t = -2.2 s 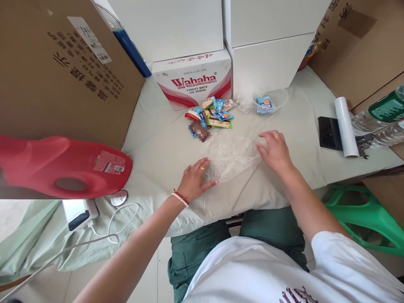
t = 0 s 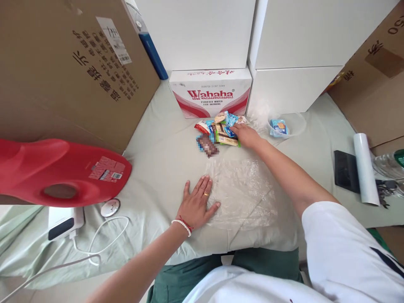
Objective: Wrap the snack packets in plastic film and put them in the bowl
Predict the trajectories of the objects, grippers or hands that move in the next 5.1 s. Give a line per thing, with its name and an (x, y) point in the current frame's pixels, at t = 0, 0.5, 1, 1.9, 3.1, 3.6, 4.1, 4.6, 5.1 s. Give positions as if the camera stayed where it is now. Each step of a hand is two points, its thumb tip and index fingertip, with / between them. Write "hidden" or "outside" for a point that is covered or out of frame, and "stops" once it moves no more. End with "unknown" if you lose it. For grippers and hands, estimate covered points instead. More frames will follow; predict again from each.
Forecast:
clear plastic film sheet: (241, 190) (241, 190) (241, 190) (241, 190) (241, 190) (241, 190) (235, 180) (231, 172) (230, 178)
light blue snack packets: (230, 125) (231, 122) (224, 118) (272, 162) (235, 188) (237, 184) stops
left hand: (218, 203)/(214, 180) (217, 202)/(214, 180) (217, 201)/(213, 181) (218, 201)/(215, 180) (220, 207)/(212, 184) (202, 207)/(215, 198) (209, 202)/(209, 203) (190, 180)/(193, 172) (224, 193)/(231, 189)
right hand: (238, 134)/(231, 131) (231, 118)/(232, 120) (221, 117)/(225, 117) (276, 164)/(276, 159) (236, 187)/(230, 177) (261, 221)/(253, 211) (257, 182)/(255, 182) (241, 161)/(241, 151) (239, 190)/(230, 185)

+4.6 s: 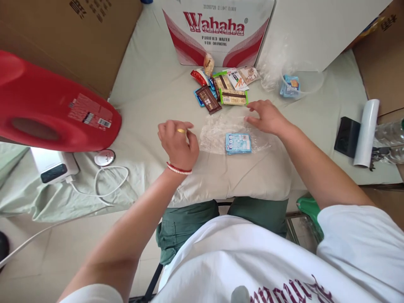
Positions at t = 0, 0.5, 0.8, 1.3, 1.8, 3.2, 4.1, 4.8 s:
clear plastic film sheet: (231, 135) (230, 141) (230, 143) (243, 142) (241, 145) (290, 94) hidden hidden
light blue snack packets: (238, 143) (236, 144) (235, 144) (239, 143) (236, 143) (293, 89) (301, 86) (301, 86)
left hand: (190, 133)/(193, 127) (224, 152)/(232, 149) (193, 126)/(197, 130) (240, 145)/(241, 144) (241, 158)/(246, 148) (197, 180)/(204, 163) (199, 178)/(203, 169) (259, 151)/(255, 154)
right hand: (245, 120)/(246, 110) (241, 149)/(231, 145) (243, 154)/(229, 152) (241, 158)/(234, 158) (261, 145)/(260, 145) (286, 79)/(291, 83) unknown

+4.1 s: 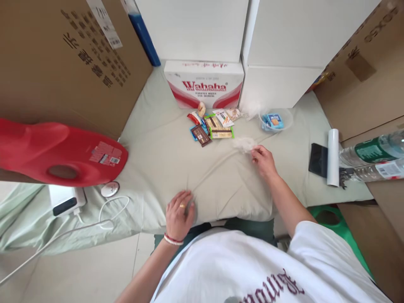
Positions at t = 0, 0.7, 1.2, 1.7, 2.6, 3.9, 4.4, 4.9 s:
clear plastic film sheet: hidden (240, 178) (233, 180) (225, 178) (231, 176) (227, 176) stops
green and cream snack packets: (219, 129) (219, 129) (219, 129) (219, 129) (219, 129) (221, 123) (219, 126) (220, 171)
left hand: (192, 203)/(195, 195) (240, 178)/(238, 180) (219, 171)/(214, 178) (195, 170)/(194, 169) (210, 179)/(212, 166) (205, 183)/(207, 167) stops

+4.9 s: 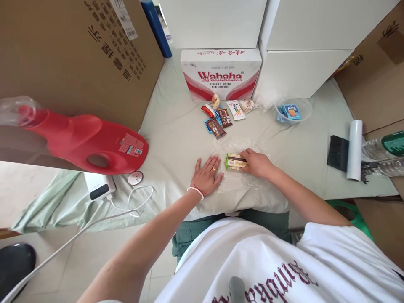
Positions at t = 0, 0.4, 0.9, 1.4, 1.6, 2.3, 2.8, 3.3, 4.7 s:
clear plastic film sheet: (242, 171) (242, 171) (242, 171) (242, 171) (242, 171) (239, 154) (237, 157) (233, 158) (243, 161)
left hand: (222, 173)/(222, 158) (222, 174)/(222, 158) (222, 174)/(222, 158) (206, 186)/(217, 172) (214, 180)/(217, 176) (205, 152)/(207, 148) (232, 164)/(238, 158) unknown
right hand: (243, 169)/(241, 158) (244, 168)/(241, 159) (247, 164)/(244, 154) (256, 190)/(251, 177) (259, 186)/(253, 184) (262, 139)/(260, 136) (239, 150)/(233, 148) (242, 167)/(229, 163) (257, 160)/(258, 161)

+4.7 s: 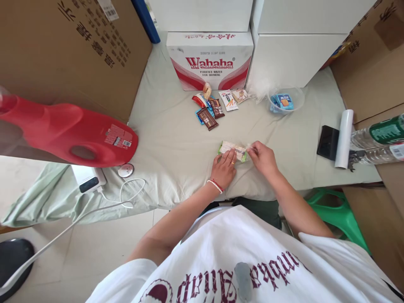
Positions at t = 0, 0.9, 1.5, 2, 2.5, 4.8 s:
clear plastic film sheet: (235, 151) (224, 144) (232, 157) (289, 93) hidden (281, 91)
green and cream snack packets: (232, 151) (224, 144) (231, 157) (289, 93) hidden (281, 91)
left hand: (232, 168)/(237, 153) (205, 177)/(212, 175) (235, 156)/(230, 152) (191, 175)/(191, 169) (191, 176)/(192, 170) (205, 165)/(203, 166)
right hand: (248, 150)/(249, 151) (231, 148)/(226, 143) (232, 163)/(230, 159) (294, 78)/(297, 83) unknown

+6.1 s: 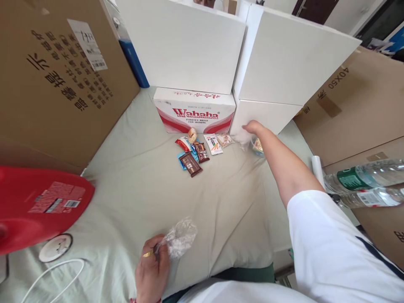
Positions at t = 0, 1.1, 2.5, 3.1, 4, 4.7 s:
clear plastic film sheet: (179, 237) (208, 211) (223, 213) (217, 235) (226, 205) (228, 216)
left hand: (164, 240)/(163, 236) (197, 218)/(190, 221) (197, 203)/(191, 207) (181, 208)/(186, 213) (196, 212)/(194, 193) (204, 225)/(197, 199)

